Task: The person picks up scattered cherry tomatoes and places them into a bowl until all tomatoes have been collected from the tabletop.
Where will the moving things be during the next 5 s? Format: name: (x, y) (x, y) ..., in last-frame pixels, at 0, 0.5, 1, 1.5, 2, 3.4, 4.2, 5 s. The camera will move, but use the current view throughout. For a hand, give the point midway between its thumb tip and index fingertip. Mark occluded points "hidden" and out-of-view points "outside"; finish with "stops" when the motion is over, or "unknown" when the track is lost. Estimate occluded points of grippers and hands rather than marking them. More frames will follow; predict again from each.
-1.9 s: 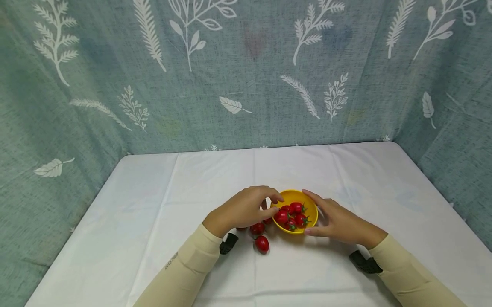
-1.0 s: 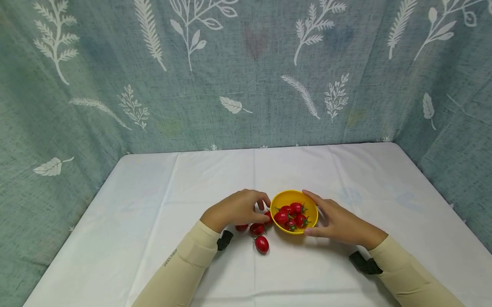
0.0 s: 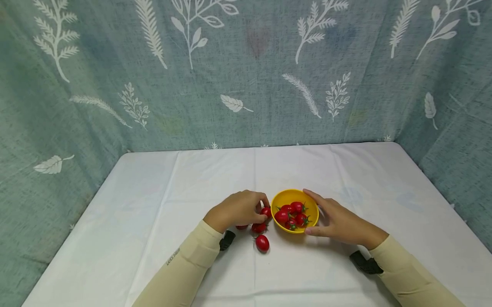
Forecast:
red cherry tomato: (266, 213) (264, 211) (263, 204) (264, 202) (265, 201) (280, 205) stops
left hand: (258, 215) (258, 212) (254, 207) (256, 205) (257, 204) (271, 205) (272, 207) (249, 207)

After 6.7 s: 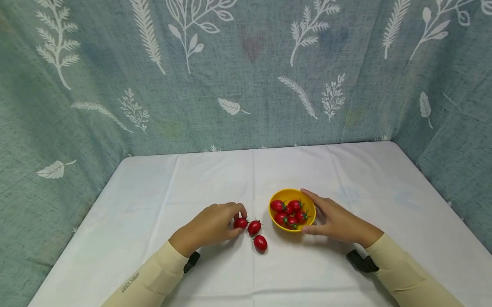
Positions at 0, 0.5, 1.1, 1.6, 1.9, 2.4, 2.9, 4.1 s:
red cherry tomato: (241, 223) (246, 216) (262, 209) (272, 209) (274, 210) (277, 209) stops
left hand: (233, 225) (238, 218) (255, 210) (265, 209) (267, 209) (269, 210) (266, 208) (247, 230)

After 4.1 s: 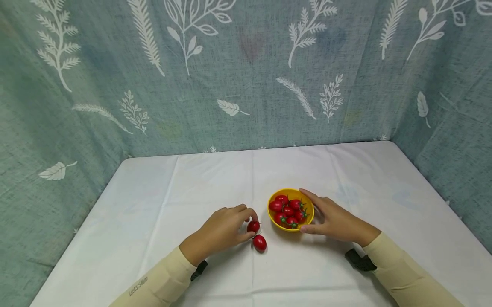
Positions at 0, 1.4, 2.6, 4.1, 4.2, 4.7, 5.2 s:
red cherry tomato: (253, 226) (253, 223) (282, 204) (292, 210) stops
left hand: (246, 230) (246, 225) (274, 204) (282, 209) (281, 209) (260, 224) (251, 243)

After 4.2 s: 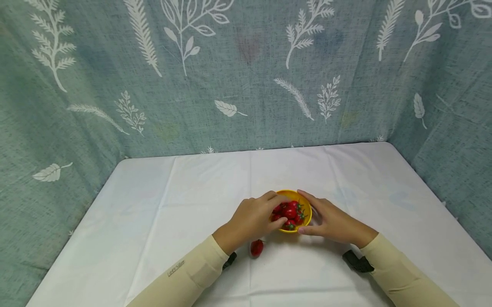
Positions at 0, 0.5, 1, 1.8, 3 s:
red cherry tomato: (257, 248) (257, 248) (256, 246) (257, 247) (276, 212)
left hand: (279, 210) (257, 226) (249, 245) (250, 248) (268, 211)

